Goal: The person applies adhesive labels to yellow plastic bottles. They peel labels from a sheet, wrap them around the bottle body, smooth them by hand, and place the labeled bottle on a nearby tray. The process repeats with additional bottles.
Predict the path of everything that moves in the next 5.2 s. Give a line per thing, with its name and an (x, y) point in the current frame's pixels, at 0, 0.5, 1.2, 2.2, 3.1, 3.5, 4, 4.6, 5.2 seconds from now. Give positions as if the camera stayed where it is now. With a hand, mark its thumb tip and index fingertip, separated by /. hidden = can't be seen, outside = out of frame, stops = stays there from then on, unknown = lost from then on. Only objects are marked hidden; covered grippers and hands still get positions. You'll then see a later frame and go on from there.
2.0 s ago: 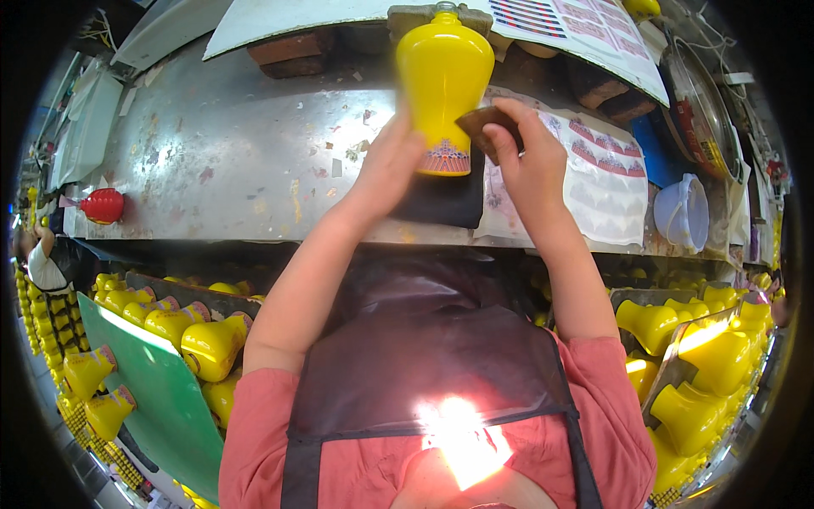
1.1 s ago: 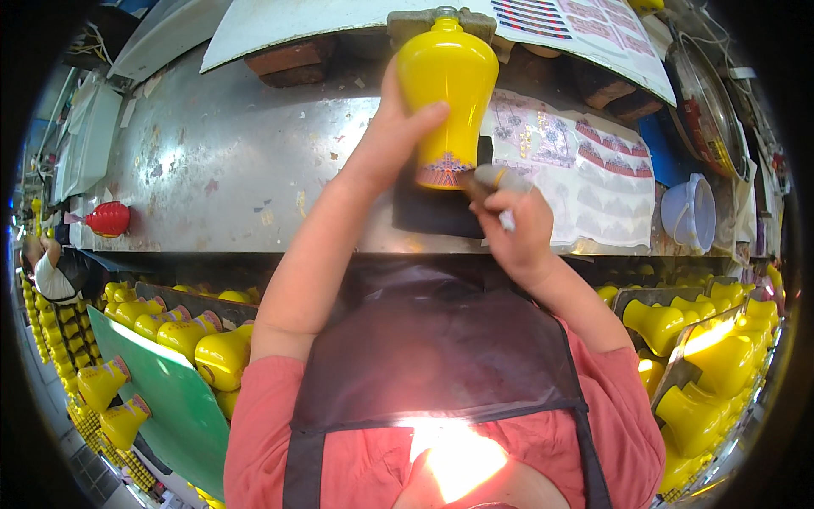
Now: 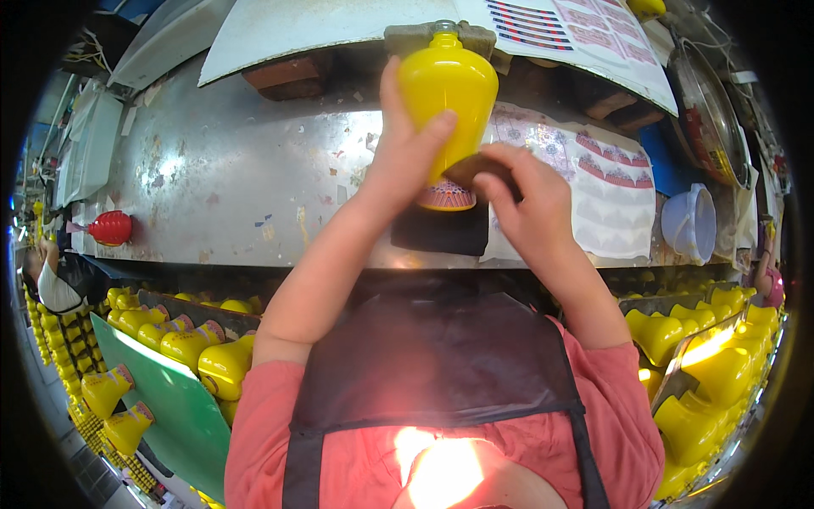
yellow bottle: (448, 112) (439, 122) (433, 126) (431, 120) (446, 118) (449, 120) (454, 119) (448, 123) (445, 120)
brown flat scraper: (473, 171) (545, 124) (594, 103) (618, 126) (632, 137) (565, 140) (534, 148) (506, 155) (505, 158)
clear label with red lettering: (591, 37) (591, 37) (591, 37) (584, 45) (608, 77) (498, 45) (452, 111) (454, 110) (448, 105)
left hand: (446, 114)/(393, 61) (434, 133)/(379, 76) (431, 147)/(390, 86) (424, 142)/(385, 87) (435, 120)/(397, 69) (445, 127)/(401, 69) (457, 75)/(428, 48) (445, 137)/(396, 79) (455, 153)/(399, 80)
right hand: (484, 175)/(489, 147) (553, 124)/(556, 109) (594, 53)/(591, 47) (617, 79)/(605, 69) (614, 74)/(610, 74) (526, 60)/(514, 55) (461, 182)/(457, 154) (474, 84)/(454, 50) (470, 92)/(441, 57)

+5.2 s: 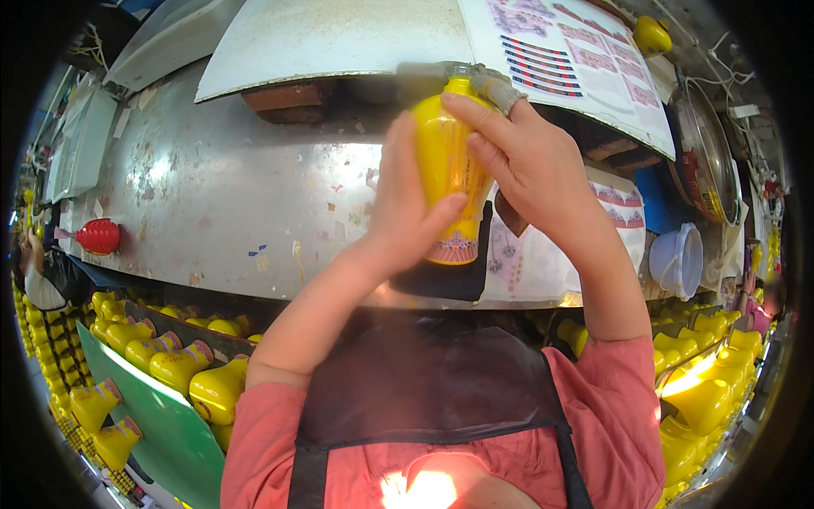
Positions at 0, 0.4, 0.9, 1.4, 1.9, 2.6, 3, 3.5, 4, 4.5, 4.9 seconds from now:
brown flat scraper: (510, 213) (509, 227) (504, 257) (495, 250) (502, 229) (514, 239) (499, 260) (487, 258) (503, 243) (495, 227) (493, 225)
left hand: (459, 199)/(407, 119) (461, 165)/(441, 97) (430, 188)/(397, 120) (438, 205)/(401, 128) (466, 172)/(454, 98) (442, 165)/(405, 94) (428, 188)/(396, 129) (443, 193)/(399, 129) (445, 180)/(411, 103) (467, 175)/(450, 106) (464, 174)/(451, 104)
right hand: (481, 142)/(456, 102) (487, 156)/(479, 97) (476, 203)/(507, 125) (471, 197)/(506, 119) (480, 163)/(473, 109) (495, 159)/(517, 100) (480, 195)/(508, 129) (467, 195)/(508, 129) (489, 173)/(509, 113) (468, 156)/(492, 105) (476, 159)/(472, 102)

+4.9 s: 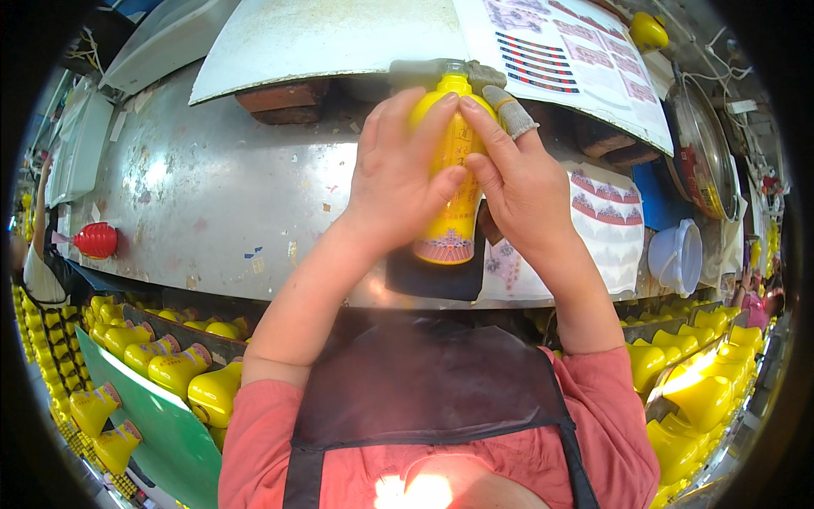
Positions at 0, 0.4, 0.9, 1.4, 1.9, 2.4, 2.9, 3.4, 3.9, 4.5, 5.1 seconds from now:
brown flat scraper: (490, 224) (499, 219) (511, 238) (492, 261) (522, 167) (422, 255) (490, 109) (516, 144) (498, 195) (491, 208) (492, 210)
left hand: (459, 173)/(446, 102) (461, 172)/(442, 99) (442, 184)/(395, 109) (434, 197)/(393, 133) (452, 209)/(397, 134) (406, 183)/(397, 134) (448, 121)/(425, 83) (437, 96)/(438, 88) (435, 115)/(434, 94) (441, 127)/(430, 89) (419, 93)/(436, 89)
right hand: (471, 157)/(467, 100) (469, 157)/(457, 102) (483, 171)/(502, 110) (467, 200)/(501, 128) (533, 137)/(522, 132) (450, 269)/(431, 266) (495, 111)/(504, 78) (515, 96)/(507, 94) (476, 130)/(482, 106) (473, 145)/(465, 100) (471, 145)/(463, 96)

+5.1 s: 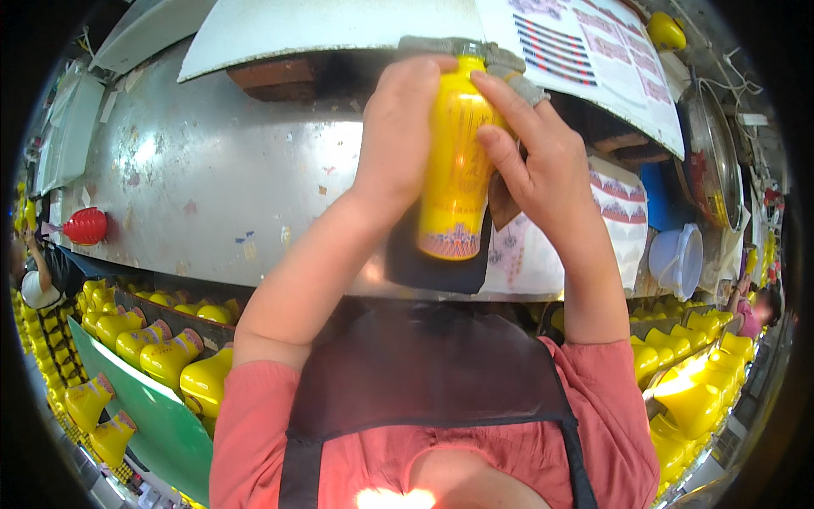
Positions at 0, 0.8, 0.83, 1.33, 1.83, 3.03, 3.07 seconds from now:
brown flat scraper: (502, 204) (506, 251) (502, 249) (458, 174) hidden (490, 171) (504, 158)
clear label with red lettering: (471, 148) (466, 146) (466, 145) (473, 134) (476, 144) (451, 138) (449, 142)
left hand: (430, 72)/(447, 69) (423, 192)/(399, 120) (422, 191)/(399, 119) (424, 194)/(408, 119) (392, 138)/(412, 92) (449, 162)/(396, 98) (453, 166)/(397, 98)
right hand: (484, 133)/(479, 79) (484, 195)/(511, 121) (485, 194)/(509, 121) (494, 186)/(486, 155) (463, 255)/(429, 236) (508, 175)/(520, 142) (513, 164)/(530, 130)

